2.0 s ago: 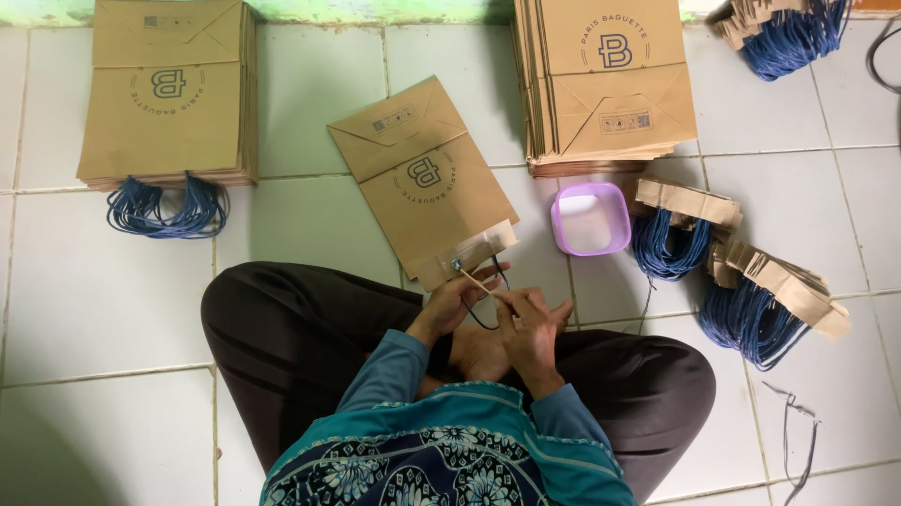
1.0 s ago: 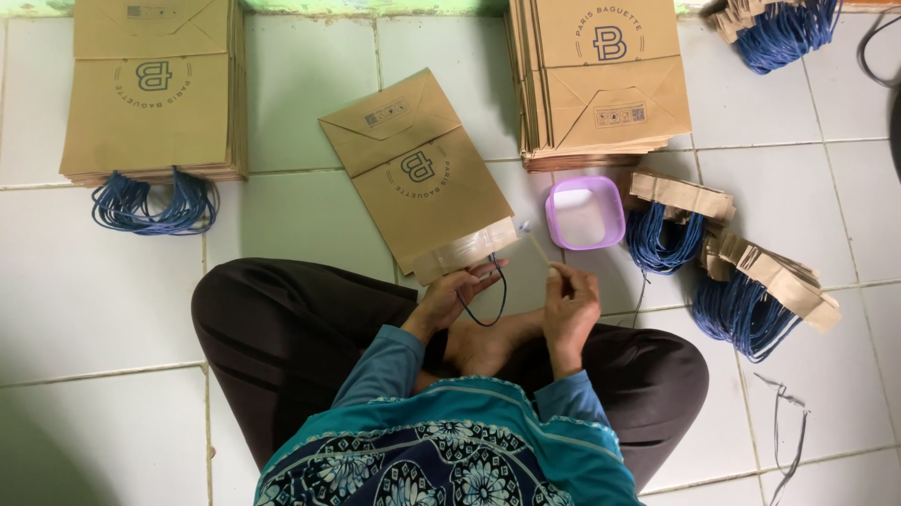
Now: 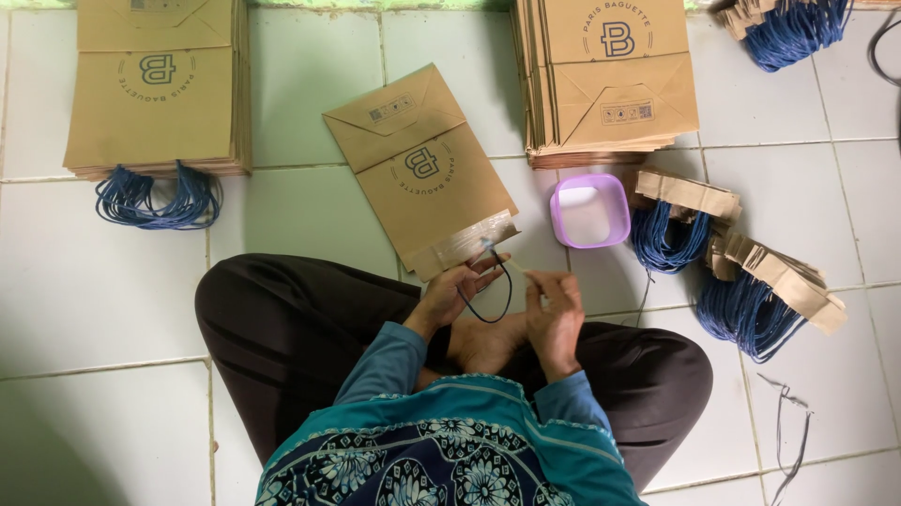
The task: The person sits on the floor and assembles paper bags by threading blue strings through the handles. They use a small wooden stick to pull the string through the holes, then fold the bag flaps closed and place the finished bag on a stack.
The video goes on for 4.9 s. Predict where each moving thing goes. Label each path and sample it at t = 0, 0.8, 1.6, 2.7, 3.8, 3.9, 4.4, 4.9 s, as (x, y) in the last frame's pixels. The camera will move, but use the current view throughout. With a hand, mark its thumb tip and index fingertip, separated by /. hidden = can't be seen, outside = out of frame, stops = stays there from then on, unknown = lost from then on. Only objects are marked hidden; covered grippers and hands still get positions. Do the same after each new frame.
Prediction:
small wooden glue stick: (512, 264) (508, 271) (479, 272) (454, 280) (449, 278) (459, 275) stops
left hand: (477, 278)/(488, 238) (479, 276)/(493, 237) (485, 274)/(500, 260) (487, 267)/(501, 256) stops
right hand: (531, 282)/(527, 274) (524, 285)/(517, 276) (498, 277)/(495, 271) (472, 298)/(468, 286) (469, 293)/(462, 284) (480, 287)/(473, 279) (471, 292)/(466, 285) (481, 287)/(477, 283)

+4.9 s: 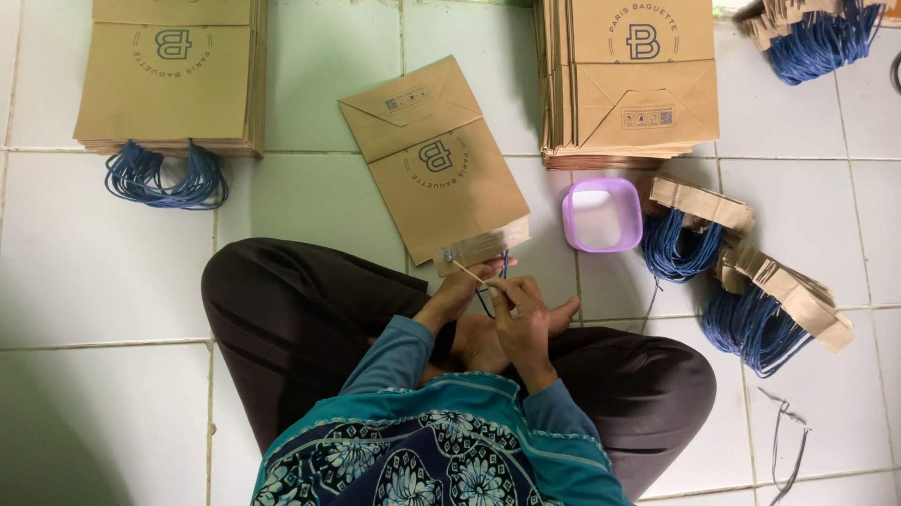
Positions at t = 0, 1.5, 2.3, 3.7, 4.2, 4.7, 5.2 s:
small wooden glue stick: (472, 274) (611, 237) (607, 236) (469, 274) (475, 271) (489, 267) (491, 269)
left hand: (497, 263)/(509, 252) (489, 262)/(485, 239) (492, 266)/(485, 232) (491, 281)/(500, 243) stops
right hand: (490, 285)/(487, 280) (623, 255)/(622, 248) (617, 247)/(617, 244) (504, 265)/(499, 275) (498, 278)/(492, 275) (517, 274)/(510, 272) (517, 275)/(512, 275)

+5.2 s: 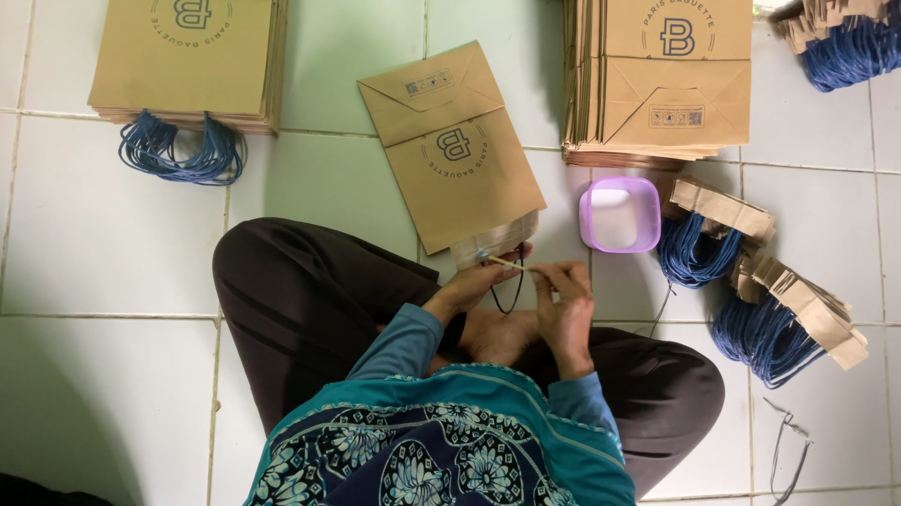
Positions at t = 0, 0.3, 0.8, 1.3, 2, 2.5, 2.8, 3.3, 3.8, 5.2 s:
small wooden glue stick: (510, 264) (510, 264) (530, 258) (536, 255) (542, 256) (550, 245) (633, 233) (630, 242) stops
blue string handle with paper strip: (498, 256) (499, 255) (501, 256) (502, 256) (502, 258) (499, 258) (501, 258) (492, 259) (529, 233) (496, 243)
left hand: (509, 275)/(516, 236) (506, 279)/(514, 233) (505, 278)/(518, 229) (506, 280)/(521, 232) (506, 281)/(523, 233) (506, 280)/(520, 233) (508, 280)/(521, 235) (506, 262)/(513, 237) (521, 287)/(522, 260) (476, 230)/(473, 228)
right hand: (535, 272)/(531, 271) (533, 273)/(530, 272) (556, 267)/(550, 266) (559, 266)/(557, 264) (567, 266)/(562, 263) (573, 259)/(571, 259) (641, 253)/(642, 249) (523, 266)/(523, 260) (555, 252)/(550, 252) (515, 250)/(514, 247)

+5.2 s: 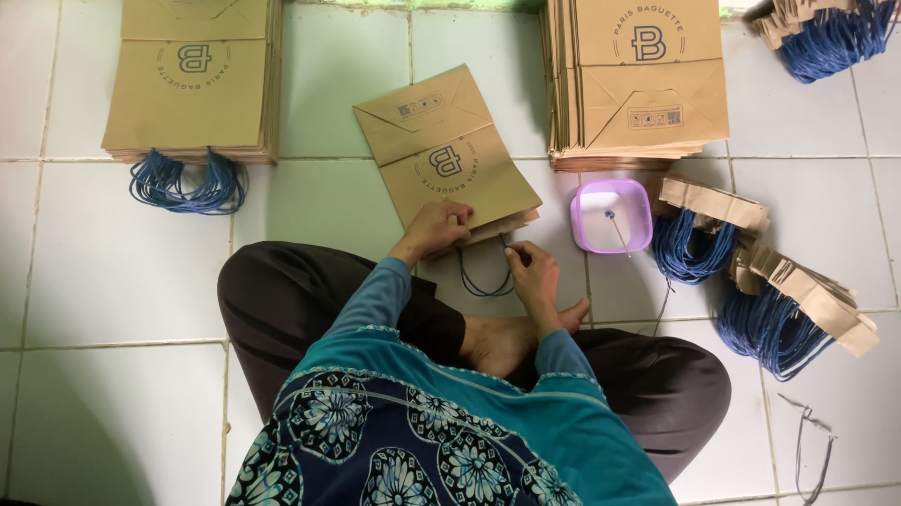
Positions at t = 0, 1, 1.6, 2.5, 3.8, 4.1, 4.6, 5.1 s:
brown paper bag: (446, 157) (447, 159) (449, 157) (479, 173) (479, 152) stops
blue string handle with paper strip: (490, 246) (492, 251) (479, 249) (475, 209) (463, 250) (474, 207) (470, 192) (471, 191)
left hand: (467, 233)/(465, 231) (452, 245)/(457, 230) (447, 242)/(452, 235) (443, 222)/(448, 218) (439, 234)/(454, 219) (437, 222)/(450, 211) (437, 210)/(445, 206) (437, 209)/(444, 206)
right hand: (508, 251)/(508, 248) (507, 241)/(505, 236) (502, 222)/(494, 220) (504, 229)/(507, 235) (505, 241)/(486, 226) (510, 219)/(511, 219) stops

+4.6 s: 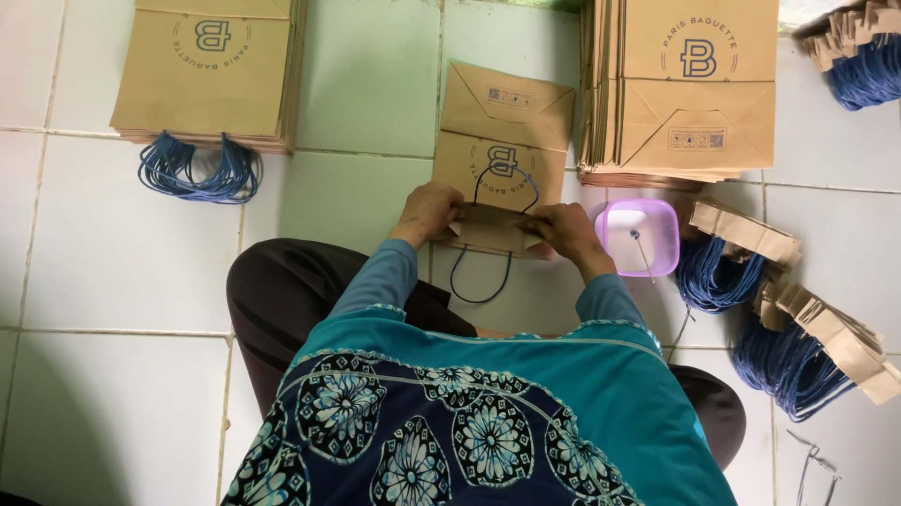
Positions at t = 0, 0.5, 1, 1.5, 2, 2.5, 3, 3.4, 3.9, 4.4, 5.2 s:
blue string handle with paper strip: (498, 202) (499, 202) (497, 234) (493, 265) (495, 267) (500, 265) (491, 283) stops
left hand: (455, 212)/(464, 208) (456, 211)/(463, 208) (461, 232)/(473, 220) (456, 242)/(482, 223) (485, 239)/(498, 217) (511, 246)/(521, 233) (504, 256)/(516, 235) (504, 228)/(507, 199) (498, 247)/(502, 216) (493, 245)/(496, 210) (482, 232)/(475, 199)
right hand: (530, 224)/(528, 225) (532, 225)/(530, 224) (532, 238)/(516, 227) (532, 249)/(510, 234) (529, 256)/(508, 232) (479, 299)/(479, 300) (504, 253)/(503, 244) (500, 246)/(511, 214) (500, 247)/(506, 217) (498, 217)/(508, 185) (489, 240)/(497, 211)

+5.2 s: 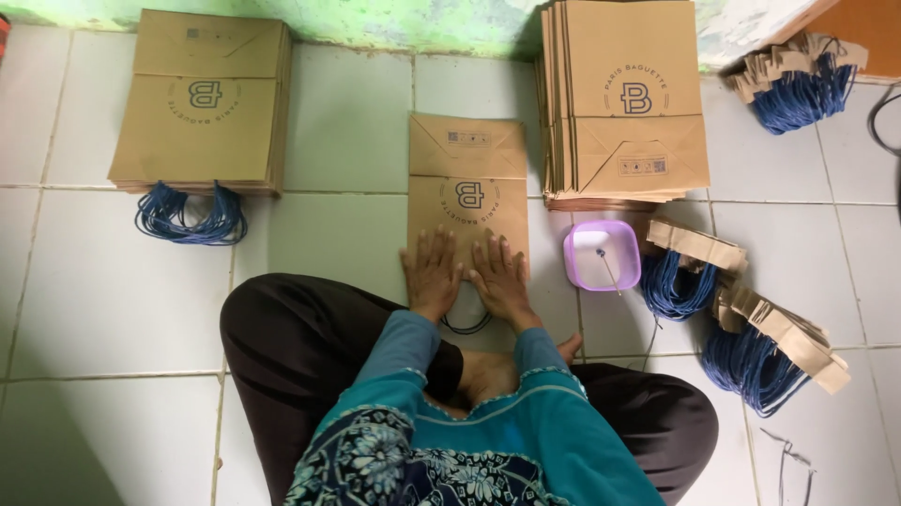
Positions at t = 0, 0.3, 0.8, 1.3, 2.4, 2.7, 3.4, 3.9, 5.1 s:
brown paper bag: (469, 195) (469, 195) (469, 195) (469, 195) (469, 195) (484, 210) (470, 206) (276, 105) (176, 88)
blue string handle with paper strip: (466, 306) (466, 306) (466, 306) (466, 306) (466, 306) (479, 327) (447, 311) (167, 204) (94, 166)
left hand: (460, 264)/(452, 234) (464, 267)/(452, 238) (473, 268)/(475, 239) (471, 267)/(470, 239) (467, 273)/(456, 239) (442, 267)/(432, 244) (424, 262)/(416, 240) (210, 187)/(190, 163) (123, 179)/(112, 157)
right hand: (467, 270)/(473, 243) (467, 262)/(474, 236) (471, 263)/(478, 236) (479, 259)/(489, 235) (472, 270)/(481, 235) (513, 272)/(540, 249) (539, 261)/(547, 241) (369, 186)/(387, 158) (230, 165)/(264, 144)

